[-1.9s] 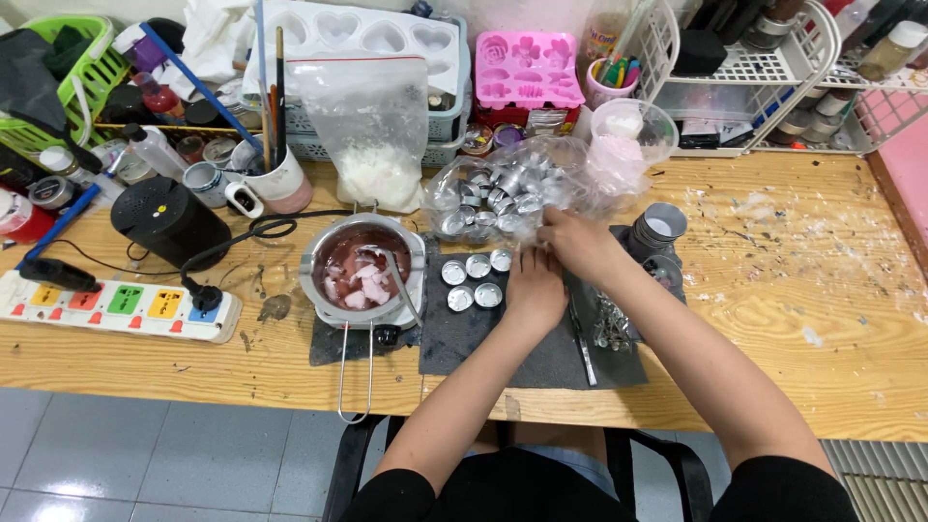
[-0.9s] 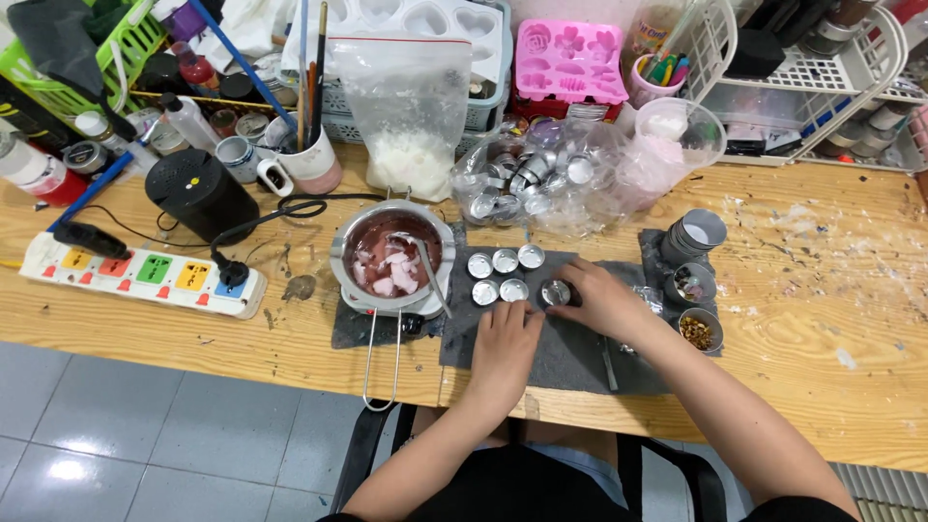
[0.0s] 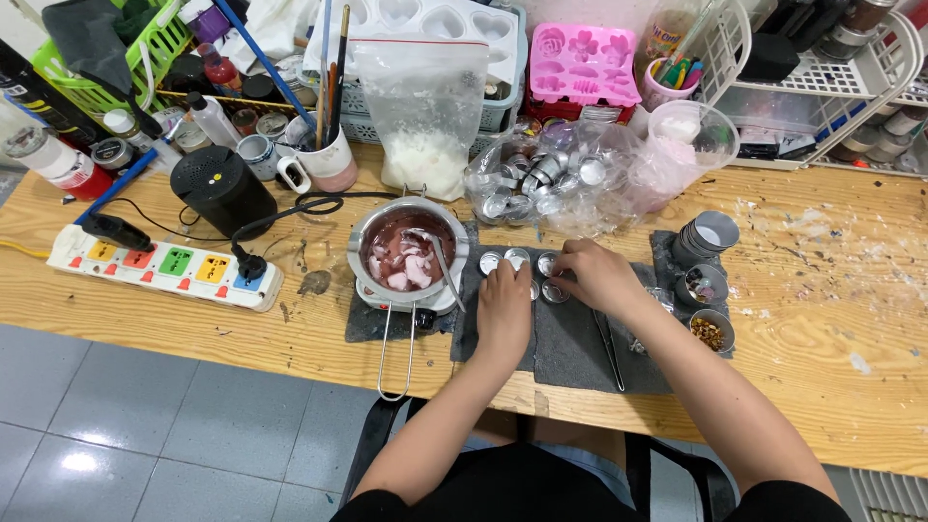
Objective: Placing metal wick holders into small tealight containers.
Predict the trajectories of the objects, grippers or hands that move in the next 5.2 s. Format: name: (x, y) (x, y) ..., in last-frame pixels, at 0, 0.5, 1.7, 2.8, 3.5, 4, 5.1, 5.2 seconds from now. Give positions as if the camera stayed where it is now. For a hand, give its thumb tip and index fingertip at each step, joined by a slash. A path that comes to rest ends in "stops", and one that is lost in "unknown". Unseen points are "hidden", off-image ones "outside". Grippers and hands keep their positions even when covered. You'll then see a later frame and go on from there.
metal tweezers: (609, 351) (609, 351) (609, 351) (619, 366) (629, 362) (621, 340) (680, 358) (680, 358)
left hand: (523, 286)/(524, 262) (516, 280)/(518, 277) (554, 324)/(532, 280) (553, 301)/(558, 266) (587, 356)/(591, 325) (596, 358)/(603, 324) (629, 367)/(637, 349) (634, 370)/(635, 354)
right hand: (554, 284)/(558, 275) (554, 285)/(557, 276) (566, 290)/(561, 272) (594, 330)/(610, 312) (625, 341)/(630, 330) (616, 370)/(636, 367) (562, 198)/(559, 181) (546, 186)/(551, 166)

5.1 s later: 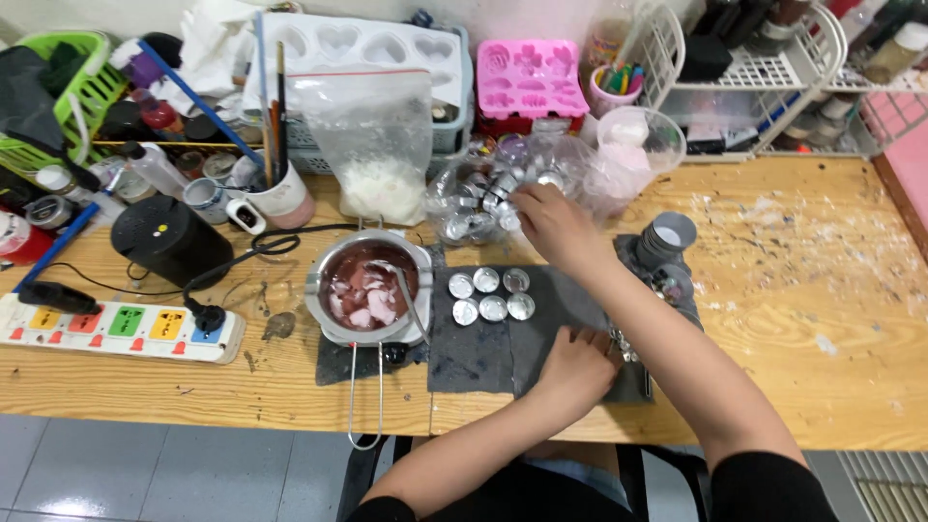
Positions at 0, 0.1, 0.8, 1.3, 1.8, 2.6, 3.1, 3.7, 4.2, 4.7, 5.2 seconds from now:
silver tealight cup: hidden hidden (520, 180) (549, 234) (577, 308) (548, 280) (540, 278) stops
silver tealight cup: hidden hidden hidden hidden (565, 321) (563, 318) (552, 316) (549, 318) (539, 313) (542, 307) (546, 305)
left hand: (605, 374)/(610, 355) (610, 377)/(610, 360) (615, 380)/(613, 358) (557, 277)/(539, 256) (569, 332)/(562, 301) (572, 336)/(562, 297) (555, 334)/(549, 300) (549, 337)/(543, 299) (554, 379)/(524, 326) (540, 368)/(514, 330) (539, 291)/(515, 250)
right hand: (520, 215)/(515, 198) (505, 202)/(507, 183) (506, 198)/(511, 165) (559, 249)/(560, 226) (594, 334)/(592, 323) (569, 283)/(563, 270) (579, 281)/(569, 270) (566, 272)/(567, 263) (546, 312)/(552, 300) (555, 301)/(564, 292) (498, 219)/(481, 191)

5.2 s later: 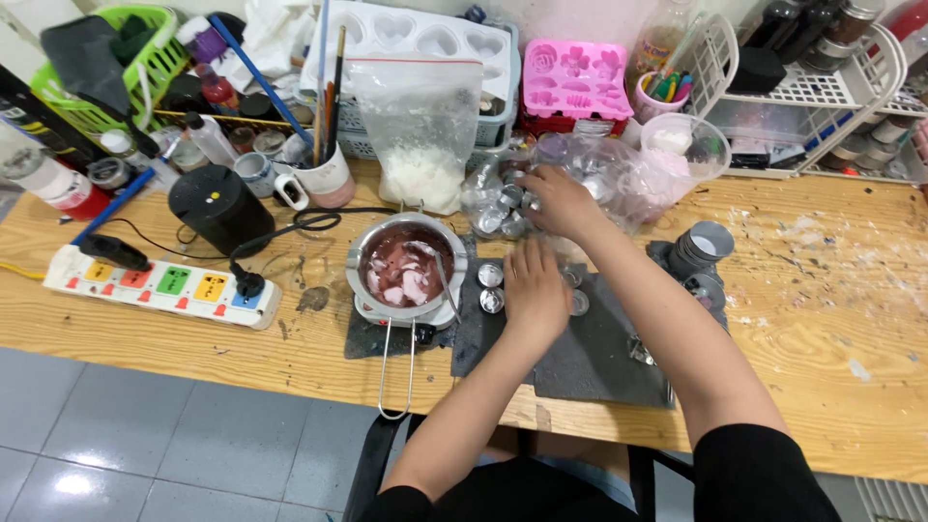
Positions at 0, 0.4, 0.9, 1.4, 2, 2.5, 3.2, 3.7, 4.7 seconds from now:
silver tealight cup: hidden hidden (522, 187) (567, 242) (615, 283) (599, 271) hidden hidden (604, 283)
silver tealight cup: hidden hidden hidden hidden (594, 322) (578, 315) (573, 295) (581, 322) hidden
silver tealight cup: hidden hidden hidden hidden hidden (566, 333) (561, 312) hidden hidden
left hand: (566, 283)/(547, 241) (543, 269)/(520, 230) (541, 255)/(519, 230) (554, 235)/(563, 220) (578, 310)/(599, 308) (567, 307)/(584, 301) (548, 282)/(577, 297) (572, 302)/(591, 300) (593, 332)/(605, 326)
right hand: (531, 210)/(518, 180) (509, 209)/(507, 166) (513, 202)/(508, 176) (573, 276)/(569, 231) (627, 279)/(629, 267) (611, 270)/(607, 258) (570, 271)/(553, 237) (625, 303)/(612, 285) (600, 298)/(596, 269)

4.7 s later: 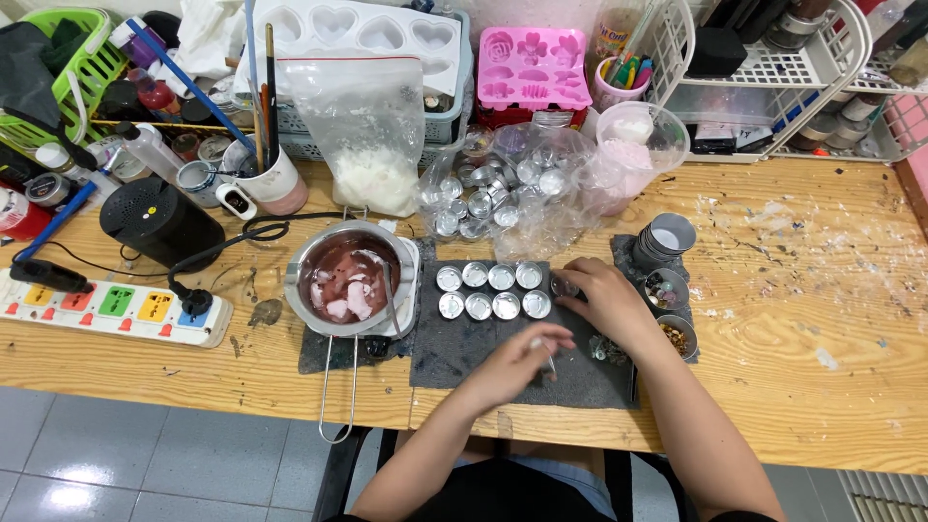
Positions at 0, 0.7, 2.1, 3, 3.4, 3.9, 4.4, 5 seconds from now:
silver tealight cup: hidden (552, 332) (567, 312) stops
silver tealight cup: hidden hidden hidden hidden (510, 340) (458, 335) stops
left hand: (551, 339)/(566, 331) (538, 315)/(559, 301) (533, 297)/(534, 289) (515, 318)/(514, 273) (504, 314)/(524, 292) (474, 383)/(460, 350) (514, 309)/(494, 270) (502, 272)/(469, 237)
right hand: (561, 302)/(555, 272) (575, 328)/(577, 301) (574, 314)/(572, 280) (526, 316)/(529, 261) (514, 375)/(512, 347) (482, 356)/(470, 346) (470, 210)/(461, 199) (460, 221)/(454, 182)

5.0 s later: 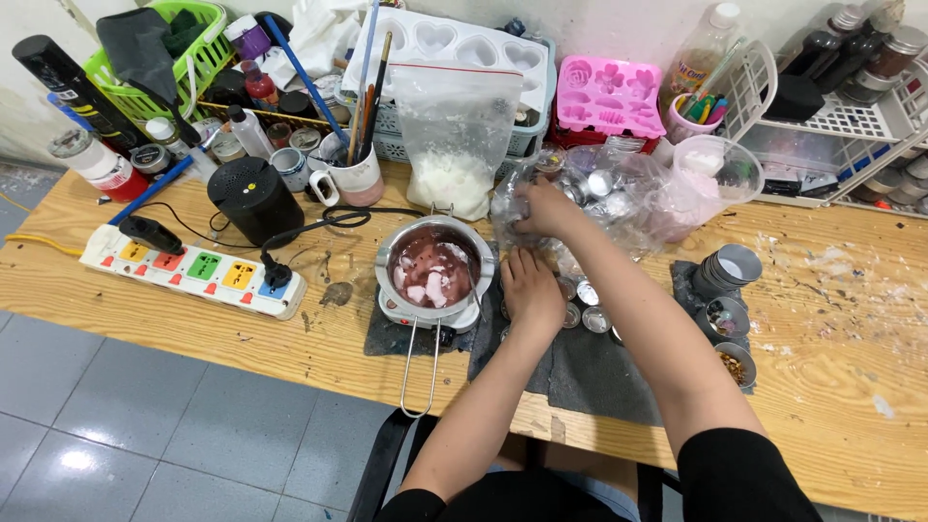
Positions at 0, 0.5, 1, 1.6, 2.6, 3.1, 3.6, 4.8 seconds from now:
silver tealight cup: hidden (569, 234) (559, 355) (551, 350) (551, 357) (552, 352) (553, 347) (546, 340)
silver tealight cup: hidden (585, 238) (605, 344) (583, 351) (577, 352) (579, 351) (585, 344) (575, 346)
left hand: (557, 285)/(529, 248) (593, 280)/(557, 232) (568, 374)/(558, 338) (551, 370)/(541, 334) (566, 359)/(568, 334) (546, 343)/(547, 330) (546, 341)/(550, 331) (550, 367)/(554, 343)
right hand: (520, 232)/(518, 195) (591, 243)/(584, 225) (602, 364)/(604, 330) (575, 368)/(589, 333) (582, 351)/(583, 341) (578, 368)/(584, 355) (582, 374)/(580, 353) (579, 374)/(575, 349)

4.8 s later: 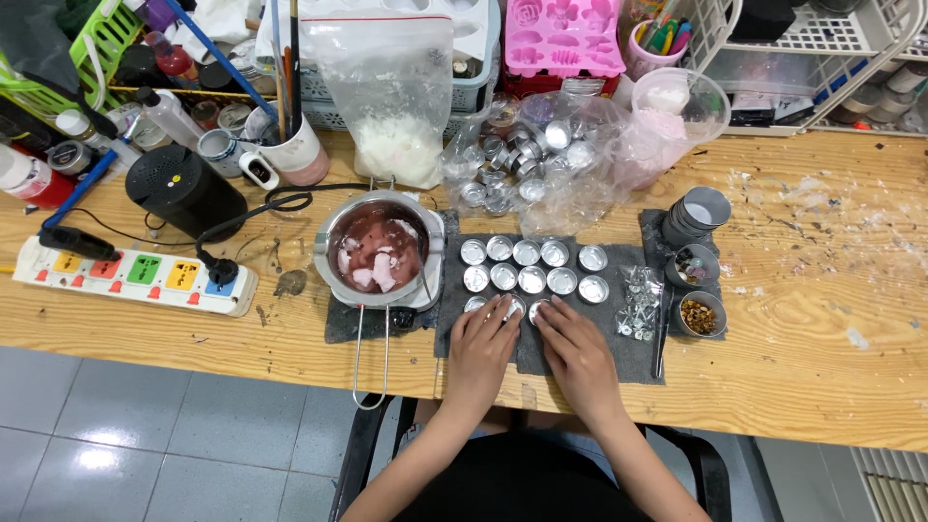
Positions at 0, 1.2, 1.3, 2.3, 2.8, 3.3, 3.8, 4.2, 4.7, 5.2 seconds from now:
silver tealight cup: hidden hidden hidden hidden (550, 211) (597, 298) (575, 318) stops
silver tealight cup: hidden hidden hidden (544, 143) (569, 192) (621, 279) (645, 314) (645, 305) (612, 320) (604, 323)
silver tealight cup: hidden hidden hidden hidden hidden hidden (631, 313) (627, 317) (595, 405) hidden
left hand: (516, 336)/(518, 311) (550, 291)/(537, 247) (541, 262)/(521, 217) (532, 227)/(501, 198) (560, 247)/(519, 190) (586, 327)/(585, 305) (568, 336)/(567, 327) (561, 336)/(574, 318) (590, 365)/(594, 335) (581, 370)/(582, 353)
right hand: (545, 340)/(537, 316) (565, 290)/(567, 246) (557, 237)/(545, 203) (519, 155)/(517, 133) (570, 209)/(566, 197) (620, 295)/(614, 283) (633, 330)/(640, 311) (644, 312)/(631, 306) (605, 330)/(599, 328) (598, 342)/(605, 320)

